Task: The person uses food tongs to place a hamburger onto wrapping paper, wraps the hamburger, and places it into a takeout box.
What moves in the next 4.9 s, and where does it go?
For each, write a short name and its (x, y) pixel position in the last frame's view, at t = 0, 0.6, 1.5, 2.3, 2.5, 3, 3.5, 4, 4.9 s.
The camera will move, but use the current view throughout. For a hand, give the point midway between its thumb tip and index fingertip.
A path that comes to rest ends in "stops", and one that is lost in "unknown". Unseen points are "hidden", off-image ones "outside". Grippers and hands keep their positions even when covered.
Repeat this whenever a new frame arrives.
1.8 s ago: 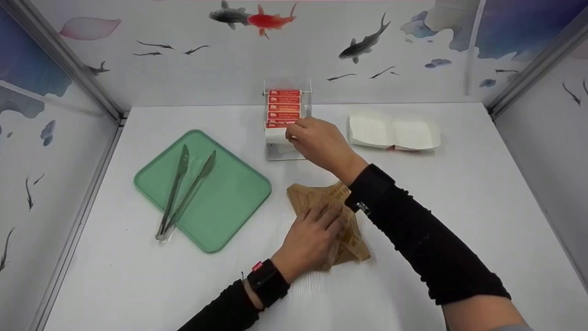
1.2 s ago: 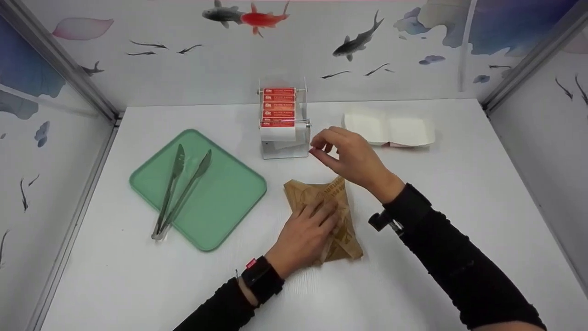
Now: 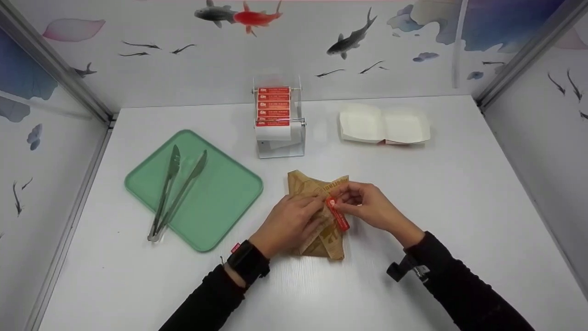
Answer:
hamburger wrapped in brown paper: (317, 216) (317, 216) (317, 216) (316, 215) (316, 216) (316, 215) (310, 216) (305, 217) (295, 222)
clamshell takeout box: (384, 126) (384, 126) (384, 126) (384, 126) (384, 126) (384, 126) (380, 128) (371, 134) (365, 173)
red sticker label: (337, 214) (338, 219) (333, 216) (333, 215) (332, 216) (331, 216) (326, 218) (321, 219) (298, 228)
left hand: (331, 214) (333, 214) (332, 213) (333, 213) (332, 213) (331, 213) (323, 215) (318, 216) (307, 223)
right hand: (336, 203) (332, 205) (336, 216) (342, 226) (346, 212) (370, 149) (360, 156) (383, 178) (388, 220)

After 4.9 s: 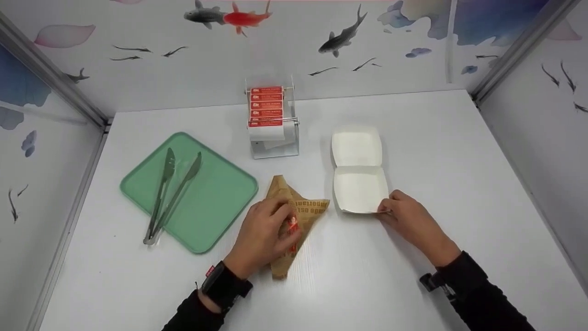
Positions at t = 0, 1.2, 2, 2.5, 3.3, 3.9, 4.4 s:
hamburger wrapped in brown paper: (289, 222) (288, 217) (342, 204) (345, 210) (342, 213) stops
clamshell takeout box: (359, 171) (350, 182) (335, 170) (337, 174) (340, 180) stops
red sticker label: (293, 227) (287, 221) (341, 210) (344, 212) (344, 223) stops
left hand: (302, 223) (292, 208) (345, 207) (351, 207) (350, 217) stops
right hand: (383, 217) (377, 230) (368, 235) (369, 235) (369, 229) (372, 205) (360, 181)

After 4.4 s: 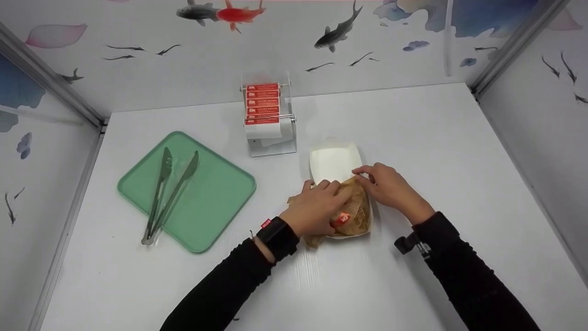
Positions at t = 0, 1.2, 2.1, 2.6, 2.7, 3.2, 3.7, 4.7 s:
left hand: (348, 214) (345, 218) (346, 218) (350, 214) (351, 214) (311, 231) (320, 240) (327, 226)
right hand: (358, 177) (363, 194) (356, 194) (349, 197) stops

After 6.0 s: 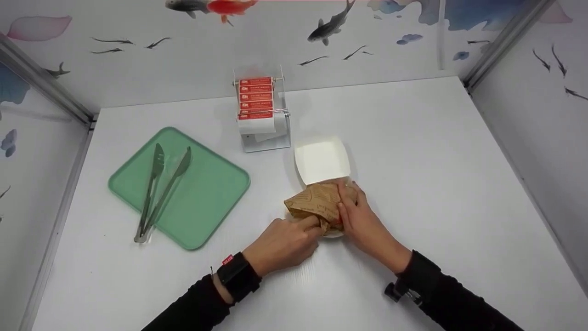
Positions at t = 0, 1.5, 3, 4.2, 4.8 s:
left hand: (322, 239) (304, 202) (312, 200) (315, 201) (321, 219)
right hand: (344, 192) (327, 197) (327, 199) (327, 207) (326, 202)

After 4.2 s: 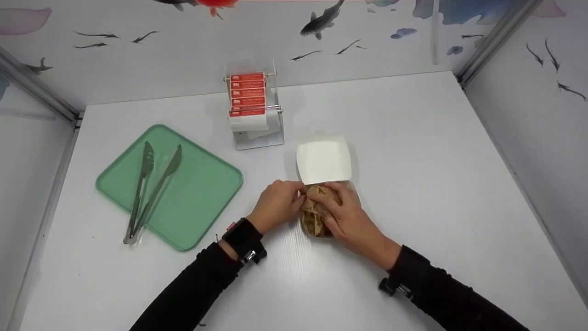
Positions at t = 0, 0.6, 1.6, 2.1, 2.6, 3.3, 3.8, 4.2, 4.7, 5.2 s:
hamburger wrapped in brown paper: (325, 209) (325, 208) (325, 208) (324, 207) (325, 208) (329, 208) (328, 208) (321, 206) (317, 204) (308, 204)
clamshell takeout box: (325, 179) (325, 178) (325, 178) (324, 178) (323, 180) (324, 180) (325, 180) (319, 179) (315, 179) (309, 181)
red sticker label: hidden hidden hidden hidden hidden (346, 214) (344, 215) (337, 213) (331, 213) (318, 216)
left hand: (309, 198) (315, 217) (313, 213) (309, 223) (314, 215) (318, 209) (318, 208) (312, 206) (305, 201) (321, 214)
right hand: (321, 205) (320, 200) (318, 206) (318, 208) (333, 198) (345, 199) (345, 199) (338, 198) (332, 196) (331, 196)

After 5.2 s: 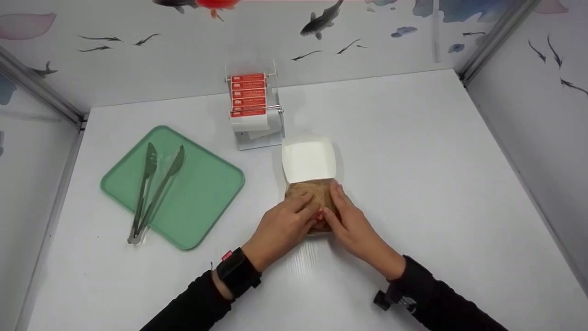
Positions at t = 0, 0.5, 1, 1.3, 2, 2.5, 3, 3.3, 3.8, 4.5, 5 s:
hamburger wrapped in brown paper: (310, 203) (315, 206) (314, 205) (315, 202) (314, 218) (282, 199) (282, 199) hidden hidden hidden hidden
clamshell takeout box: (310, 180) (311, 181) (311, 179) (314, 184) (314, 194) (314, 196) (314, 196) (314, 196) (315, 196) (315, 200) (316, 201)
left hand: (322, 213) (323, 215) (321, 214) (318, 209) (304, 227) (298, 236) (282, 202) (291, 204) (293, 209) (292, 213) (298, 220)
right hand: (333, 195) (342, 156) (334, 148) (330, 162) (330, 193) (331, 207) (330, 206) (331, 206) (331, 208) (332, 212) (331, 215)

